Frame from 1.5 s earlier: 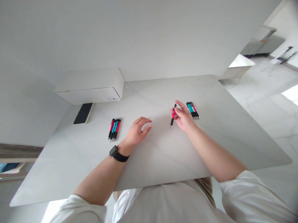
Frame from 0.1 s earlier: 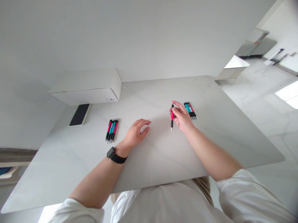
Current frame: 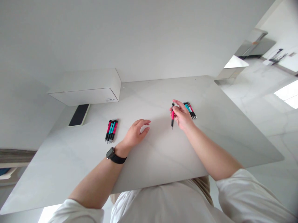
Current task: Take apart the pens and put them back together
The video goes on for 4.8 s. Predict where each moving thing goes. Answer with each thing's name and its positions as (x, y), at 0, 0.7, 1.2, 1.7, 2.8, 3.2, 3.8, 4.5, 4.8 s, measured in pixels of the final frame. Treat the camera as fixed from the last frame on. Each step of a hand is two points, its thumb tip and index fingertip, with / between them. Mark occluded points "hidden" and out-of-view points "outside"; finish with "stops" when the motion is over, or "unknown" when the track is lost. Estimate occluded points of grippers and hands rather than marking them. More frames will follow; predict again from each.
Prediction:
pink and black pen: (173, 116) (201, 107) (196, 109) (196, 108) (194, 109) stops
pink pen barrel: (115, 127) (115, 127) (115, 127) (115, 127) (115, 127) (116, 125) (117, 123) (150, 130) (153, 128)
black pen grip: (113, 137) (113, 137) (113, 137) (113, 137) (113, 137) hidden hidden hidden (143, 133)
left hand: (148, 128)/(151, 123) (150, 130)/(153, 126) (151, 131)/(155, 127) (151, 131)/(155, 127) (150, 130)/(154, 126) (133, 122)/(132, 119) (119, 126)/(115, 126) (150, 134)/(150, 130) (145, 133)/(146, 131)
right hand: (174, 107)/(174, 102) (199, 105)/(201, 100) (197, 105)/(195, 104) (195, 108)/(194, 105) (195, 107)/(194, 107) (176, 112)/(173, 112) (168, 120)/(165, 121) (158, 131)/(155, 128) (159, 127)/(157, 126)

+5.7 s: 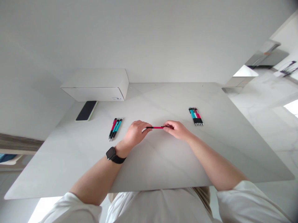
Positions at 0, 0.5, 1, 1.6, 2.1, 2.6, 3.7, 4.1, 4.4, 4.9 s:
pink pen barrel: (160, 128) (161, 127) (161, 126) (161, 125) (161, 126) (161, 125) (162, 125) (161, 127) (162, 126) (169, 120)
right hand: (164, 129)/(163, 128) (164, 128)/(165, 128) (165, 126)/(166, 129) (166, 126)/(166, 129) (165, 127)/(165, 127) (166, 126)/(165, 128) (166, 127)/(165, 125) (166, 128)/(165, 126) (166, 127)/(165, 125) (174, 118)/(172, 119)

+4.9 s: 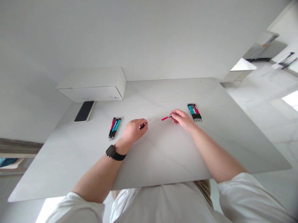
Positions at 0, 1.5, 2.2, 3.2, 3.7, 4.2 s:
pink pen barrel: (168, 117) (179, 110) (176, 115) (178, 117) (175, 112) (175, 112)
right hand: (172, 115)/(170, 115) (182, 106)/(182, 106) (172, 110)/(173, 110) (174, 113)/(174, 112) (171, 117)/(171, 116) (170, 116)/(168, 117)

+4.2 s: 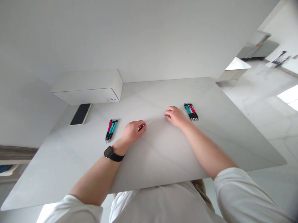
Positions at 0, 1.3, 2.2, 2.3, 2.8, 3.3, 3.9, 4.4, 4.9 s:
black pen grip: (141, 128) (144, 123) (140, 124) (140, 125) (141, 125) (142, 126) (147, 125) (144, 122) (142, 120)
white ink refill: (148, 123) (151, 111) (160, 110) (158, 114) (157, 116) (155, 115) stops
silver pen tip: (138, 130) (140, 127) (137, 127) (137, 127) (137, 127) (138, 127) (142, 125) (139, 123) (138, 122)
left hand: (145, 127)/(146, 127) (147, 123)/(148, 123) (144, 123)/(145, 123) (144, 124)/(145, 123) (144, 124)/(145, 124) (148, 126)/(149, 125) (148, 127)/(149, 125) (144, 123)/(144, 121) (142, 122)/(142, 120)
right hand: (167, 116)/(165, 117) (159, 114)/(159, 115) (162, 107)/(163, 109) (158, 110)/(161, 112) (157, 113)/(160, 114) (154, 118)/(156, 122) (151, 126)/(152, 125) (155, 119)/(155, 119) (155, 116)/(153, 118)

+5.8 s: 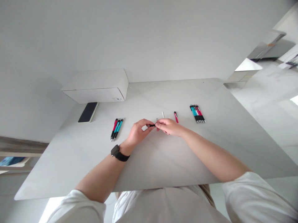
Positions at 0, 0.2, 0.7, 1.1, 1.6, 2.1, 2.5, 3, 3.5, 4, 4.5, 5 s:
black pen grip: (152, 126) (156, 124) (156, 125) (155, 124) (156, 125) (158, 123) (162, 115) (153, 121) stops
silver pen tip: (147, 126) (151, 125) (152, 125) (151, 125) (152, 125) (149, 122) (146, 120) (144, 120) (145, 121) (146, 121) stops
left hand: (154, 127)/(154, 125) (154, 127)/(154, 124) (153, 126)/(153, 126) (152, 126)/(152, 125) (152, 126)/(152, 125) (150, 124)/(150, 123) (146, 122)/(147, 121) (143, 122)/(145, 120) (144, 122)/(145, 121) (145, 121)/(148, 120) (148, 123)/(150, 121) (155, 136)/(157, 137)
right hand: (156, 125)/(156, 128) (159, 124)/(159, 129) (160, 124)/(159, 130) (158, 125)/(158, 127) (159, 125)/(159, 128) (161, 124)/(160, 122) (165, 115)/(162, 114) (155, 117)/(152, 119) (154, 116)/(150, 118) (160, 119)/(157, 121) (166, 136)/(163, 138) (167, 136)/(165, 136)

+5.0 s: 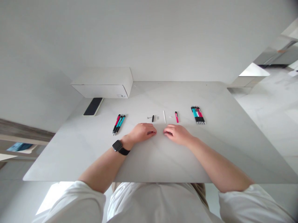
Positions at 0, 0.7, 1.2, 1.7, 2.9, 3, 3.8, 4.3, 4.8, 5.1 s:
black pen grip: (153, 118) (153, 118) (153, 118) (152, 119) (160, 124) stops
silver pen tip: (149, 118) (149, 118) (147, 118) (143, 115) (152, 123) stops
left hand: (155, 133)/(157, 134) (148, 121)/(150, 117) (146, 119)/(148, 119) (142, 116)/(144, 115) (152, 124)/(153, 123) stops
right hand: (166, 134)/(164, 134) (166, 134)/(164, 135) (164, 122)/(161, 122) (154, 117)/(152, 119) (164, 125)/(162, 124) (163, 126)/(162, 124) stops

